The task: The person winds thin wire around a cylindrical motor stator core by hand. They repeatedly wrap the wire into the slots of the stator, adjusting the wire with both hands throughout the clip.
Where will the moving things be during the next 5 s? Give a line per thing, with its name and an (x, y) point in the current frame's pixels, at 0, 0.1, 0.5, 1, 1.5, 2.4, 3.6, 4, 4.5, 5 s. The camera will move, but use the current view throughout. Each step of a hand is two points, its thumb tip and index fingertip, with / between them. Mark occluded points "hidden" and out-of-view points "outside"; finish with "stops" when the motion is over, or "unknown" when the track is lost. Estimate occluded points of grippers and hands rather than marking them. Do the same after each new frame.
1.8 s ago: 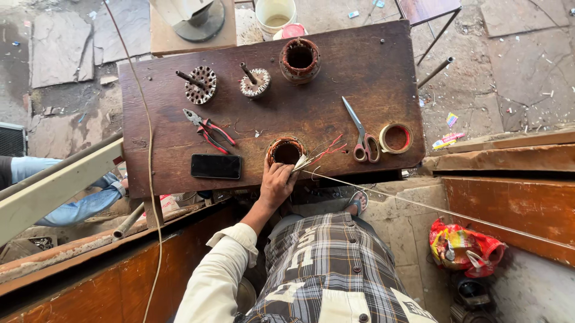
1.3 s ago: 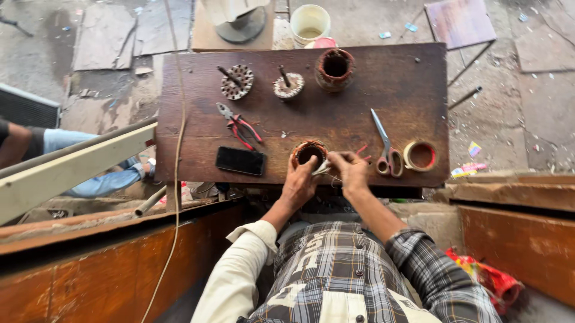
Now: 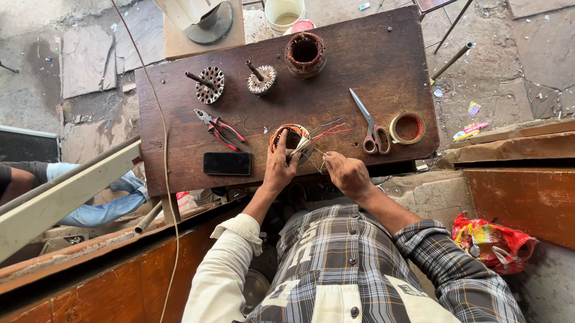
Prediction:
copper-wound stator with lead wires: (289, 141) (290, 141) (291, 147) (289, 153) (289, 154) (289, 157) (292, 153) (296, 147) (295, 148) (294, 152)
thin white winding thread: (320, 156) (319, 157) (324, 160) (318, 165) (316, 167) (321, 177) (325, 182) (322, 170) stops
left hand: (299, 156)/(283, 130) (299, 156)/(284, 131) (305, 165)/(292, 141) (303, 170)/(290, 146) (304, 172)/(291, 148) (303, 173)/(292, 150) (305, 171)/(293, 147) (304, 162)/(291, 137) (304, 164)/(290, 138) (305, 170)/(293, 145)
right hand: (326, 163)/(328, 158) (323, 161)/(327, 158) (324, 145)/(326, 147) (318, 154)/(320, 150) (311, 163)/(310, 160) (317, 169)/(318, 168) (327, 168)/(328, 166) (321, 159)/(324, 155) (317, 159)/(320, 156) (317, 160)/(319, 155)

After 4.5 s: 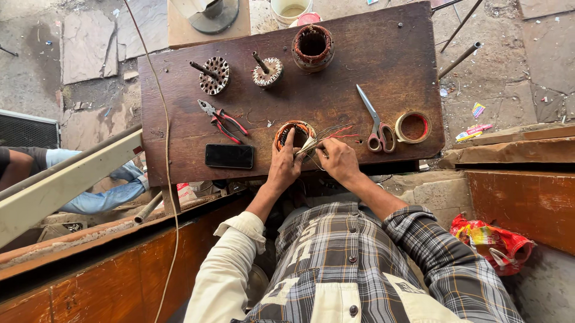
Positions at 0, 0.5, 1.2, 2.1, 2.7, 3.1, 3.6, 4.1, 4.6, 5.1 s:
thin white winding thread: (318, 161) (319, 160) (304, 159) (338, 170) (310, 167) (318, 162) (318, 154) stops
left hand: (303, 155)/(291, 128) (305, 161)/(293, 135) (300, 163)/(284, 138) (297, 160)/(294, 148) (302, 164)/(302, 154) (304, 163)/(303, 153) (302, 160)/(301, 153) (301, 160)/(301, 153) (299, 159)/(303, 151) (299, 160)/(302, 149)
right hand: (317, 151)/(320, 147) (316, 151)/(318, 146) (303, 162)/(304, 149) (404, 224)/(409, 224) (308, 176)/(314, 176) (321, 150)/(323, 167) (310, 151)/(312, 148) (309, 144)/(311, 146) stops

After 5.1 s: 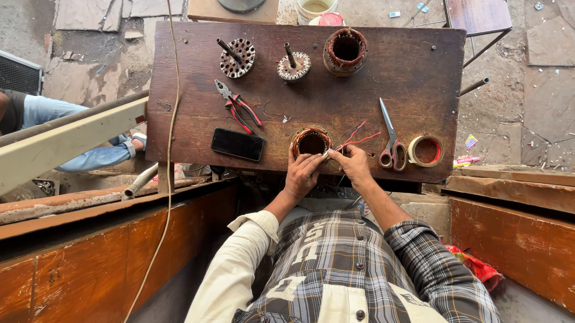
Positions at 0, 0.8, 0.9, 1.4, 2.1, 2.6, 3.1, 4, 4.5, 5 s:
copper-wound stator with lead wires: (311, 144) (312, 145) (313, 145) (315, 143) (315, 144) (323, 145) (322, 149) (316, 149) (314, 149) (314, 144)
thin white winding thread: (338, 161) (328, 162) (329, 161) (329, 160) (331, 162) (334, 166) (336, 170) (332, 168) (395, 173) (455, 204)
left hand: (318, 167)/(324, 156) (325, 161)/(324, 159) (326, 160)/(325, 158) (327, 158)/(326, 155) (328, 168)/(325, 157) (342, 168)/(345, 150) (310, 174)/(309, 170) (316, 171)/(322, 160) (319, 172)/(320, 158) (321, 166)/(323, 157)
right hand: (329, 151)/(333, 153) (330, 160)/(335, 168) (331, 160)/(339, 168) (333, 158)/(340, 162) (333, 160)/(339, 160) (332, 169)/(331, 171) (333, 171)/(340, 169) (330, 170)/(336, 170) (470, 178)/(474, 182) outside

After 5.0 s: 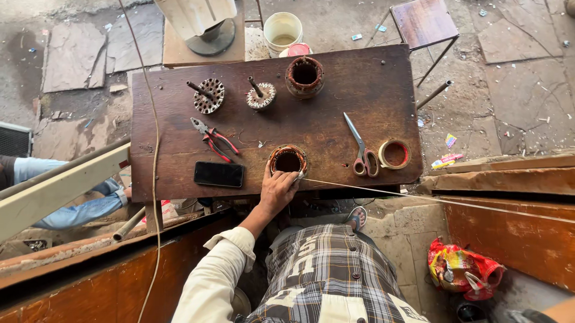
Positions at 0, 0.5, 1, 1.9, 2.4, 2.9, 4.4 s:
thin white winding thread: (431, 199) (320, 185) (309, 185) (327, 186) (316, 173) (319, 184) (326, 197)
left hand: (297, 181)/(297, 173) (297, 184)/(292, 163) (295, 183)/(297, 165) (298, 183)/(287, 159) (294, 184)/(284, 159) (295, 180)/(295, 173) (296, 182)/(295, 173)
right hand: (565, 210)/(563, 211) (338, 145)/(335, 149) (306, 175)/(307, 175) (306, 179)/(309, 185) (327, 176)/(328, 171) (331, 185)/(342, 170) (347, 226)/(350, 224)

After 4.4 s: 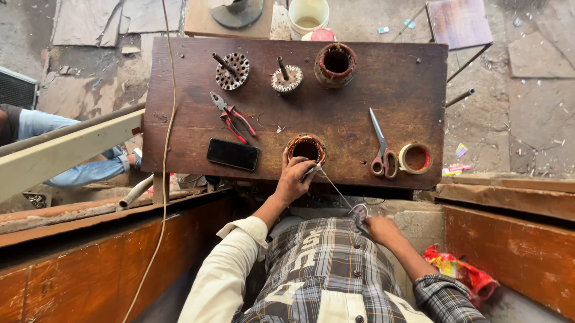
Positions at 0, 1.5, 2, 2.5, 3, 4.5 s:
thin white winding thread: (340, 193) (323, 169) (322, 169) (376, 176) hidden (334, 177)
left hand: (314, 174)/(315, 164) (317, 173)/(316, 168) (317, 174)/(314, 164) (310, 178)/(306, 173) (313, 176)/(309, 171) (315, 177)/(317, 160)
right hand: (358, 224)/(360, 223) (322, 170)/(327, 172) (321, 167)/(330, 169) (450, 177)/(452, 177) unknown

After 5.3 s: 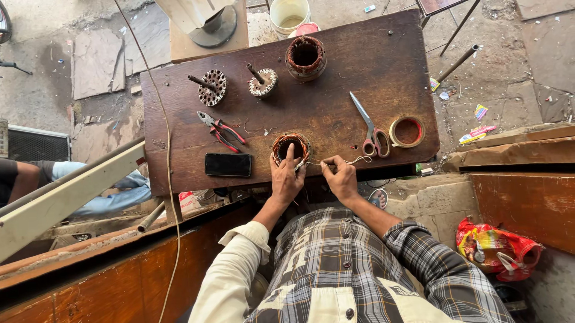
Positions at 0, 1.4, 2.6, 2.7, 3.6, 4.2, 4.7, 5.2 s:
copper-wound stator with lead wires: (290, 150) (282, 150) (276, 145) (276, 146) (282, 148) stops
thin white winding thread: (337, 163) (344, 164) (316, 160) (313, 161) (301, 163) (320, 165) (387, 159) (421, 160)
left hand: (304, 166)/(289, 142) (295, 167)/(297, 159) (289, 167)/(290, 161) (287, 167)/(290, 160) (297, 163)/(294, 157) (300, 165)/(294, 160) (299, 164)/(296, 142) (300, 162)/(293, 139)
right hand: (319, 161)/(322, 161) (304, 165)/(306, 158) (293, 151)/(292, 148) (292, 153)/(289, 149) (302, 160)/(319, 172) (319, 154)/(327, 147) (484, 161)/(488, 155) (568, 162)/(569, 162)

